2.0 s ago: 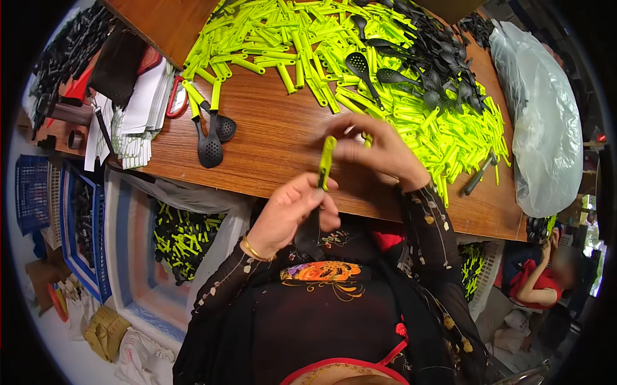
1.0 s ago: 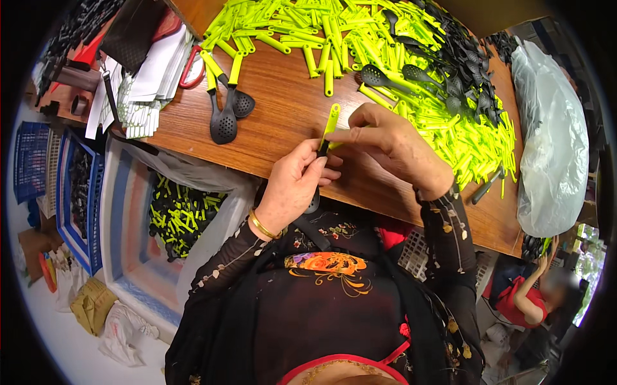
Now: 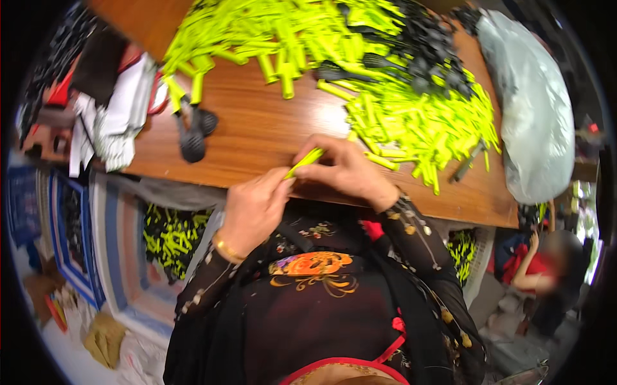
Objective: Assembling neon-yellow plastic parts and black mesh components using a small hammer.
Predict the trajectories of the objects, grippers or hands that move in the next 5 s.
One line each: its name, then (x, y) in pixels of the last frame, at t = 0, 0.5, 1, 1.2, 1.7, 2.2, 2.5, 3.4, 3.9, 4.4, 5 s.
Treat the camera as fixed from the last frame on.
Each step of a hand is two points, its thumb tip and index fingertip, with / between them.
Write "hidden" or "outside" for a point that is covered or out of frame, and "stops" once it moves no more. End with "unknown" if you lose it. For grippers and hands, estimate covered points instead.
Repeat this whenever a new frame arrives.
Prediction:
small hammer: (469, 161) (469, 161) (483, 178) (455, 177) (307, 177) (311, 158) (327, 146) (280, 171) (277, 159) (287, 138) (298, 168)
black slotted spoon with yellow handle: (291, 173) (263, 195) (272, 193) (275, 201) (266, 198) (266, 201) (261, 211) (241, 182) (241, 182) (240, 181) (248, 191)
neon-yellow handle cover: (308, 160) (269, 179) (278, 175) (279, 178) (267, 179) (267, 178) (268, 190) (244, 162) (245, 159) (246, 156) (253, 174)
left hand: (288, 183)/(290, 176) (263, 198)/(273, 200) (270, 198)/(282, 196) (274, 200)/(286, 196) (265, 196)/(277, 198) (266, 198)/(277, 197) (261, 220)/(261, 194) (243, 192)/(242, 193) (242, 191)/(242, 194) (241, 189)/(241, 193) (249, 201)/(250, 203)
right hand: (300, 173)/(299, 165) (402, 143)/(412, 130) (479, 173)/(480, 166) (456, 170)/(461, 151) (343, 188)/(328, 180) (343, 178)/(331, 162) (346, 182)/(344, 158) (314, 188)/(297, 175) (311, 176)/(294, 161) (319, 161)/(307, 141) (331, 189)/(322, 170)

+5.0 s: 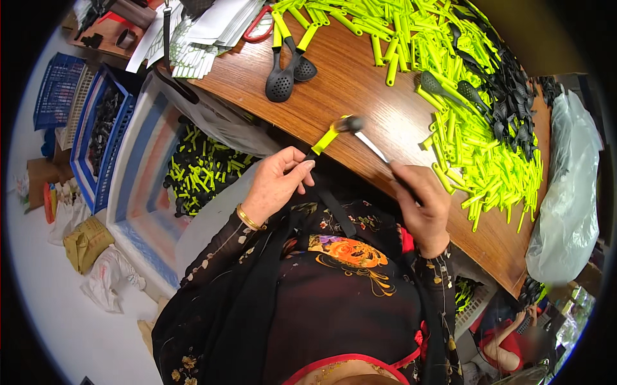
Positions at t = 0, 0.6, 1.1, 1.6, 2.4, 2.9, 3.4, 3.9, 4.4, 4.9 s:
small hammer: (376, 151) (391, 129) (386, 107) stops
black slotted spoon with yellow handle: (313, 153) (314, 142) (305, 47) stops
neon-yellow handle cover: (327, 139) (331, 124) (306, 13) stops
black slotted spoon head: (433, 86) (433, 86) (434, 86) (399, 117) (367, 119) (377, 132) (371, 138) (353, 148) (335, 157) (347, 163)
neon-yellow handle shell: hidden (398, 71) (398, 71) (398, 71) (386, 85) (399, 109) (398, 110) (400, 123) (349, 91) (357, 98)
neon-yellow handle cover: hidden hidden hidden hidden (396, 67) (396, 67) (396, 67) (396, 67) (393, 73) (385, 88)
left hand: (311, 163)/(311, 165) (311, 151)/(310, 154) (347, 116)/(352, 91) (382, 130)/(395, 105) (372, 121)/(384, 108) (382, 139)/(395, 125) (378, 140)/(393, 130) (376, 151)/(392, 148) (343, 113)/(356, 119) (356, 129)/(366, 117)
right hand: (398, 184)/(400, 162) (402, 170)/(402, 149) (452, 120)/(457, 114) (415, 123)/(414, 108) (394, 115)/(395, 108) (396, 117)/(401, 93) (396, 117)/(403, 99) (378, 146)/(389, 116) (403, 81)/(393, 69) (389, 86)/(391, 58)

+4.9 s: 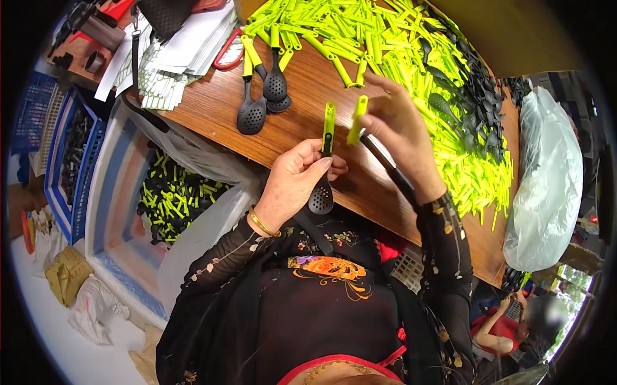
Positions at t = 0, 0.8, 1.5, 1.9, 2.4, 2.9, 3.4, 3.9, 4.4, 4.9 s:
small hammer: (380, 158) (380, 158) (380, 158) (383, 146) (367, 190) (371, 193) (388, 175) (394, 176) (385, 198) (414, 167)
black slotted spoon head: (322, 191) (320, 195) (317, 198) (314, 201) (313, 201) (315, 198) (316, 199) (312, 210) (302, 231) (308, 206)
neon-yellow handle shell: (329, 127) (349, 148) (340, 178) (335, 177) (336, 177) (338, 173) (336, 175) (329, 178) stops
neon-yellow handle cover: (358, 120) (353, 146) (342, 176) (338, 178) (340, 176) (341, 172) (338, 175) (330, 178) stops
left hand: (329, 158)/(338, 144) (332, 163)/(333, 160) (319, 203)/(320, 197) (319, 202)/(321, 200) (320, 201)/(323, 200) (323, 200)/(325, 200) (323, 200)/(324, 203) (316, 210)/(326, 209) (317, 207)/(322, 204) (313, 203)/(317, 197)
right hand: (361, 115)/(362, 85) (346, 152)/(344, 137) (389, 174)/(388, 159) (399, 161)/(401, 151) (390, 201)/(383, 191) (396, 203)/(389, 191) (403, 188)/(401, 177) (397, 195)/(397, 178) (392, 208)/(383, 191) (417, 190)/(414, 168)

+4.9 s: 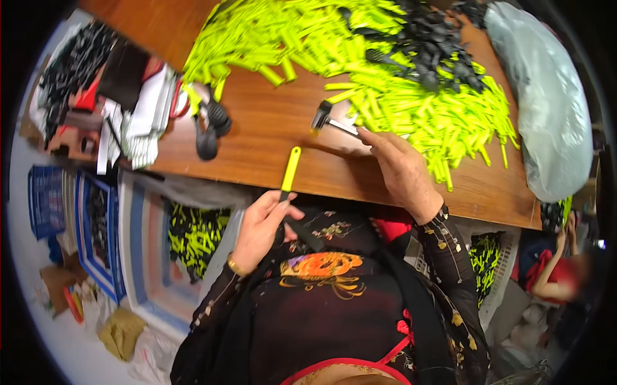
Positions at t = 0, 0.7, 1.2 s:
small hammer: (347, 129) (500, 144) (506, 164)
black slotted spoon head: (282, 204) (239, 103) (239, 103)
neon-yellow handle shell: (291, 169) (227, 67) (227, 67)
neon-yellow handle cover: (291, 169) (227, 67) (227, 67)
black slotted spoon head: (379, 57) (379, 57) (402, 98)
left hand: (283, 200)/(290, 194) (332, 164)/(334, 146) (380, 115)/(385, 113)
right hand: (385, 152)/(368, 131) (484, 154)/(492, 141) (417, 114)/(419, 108)

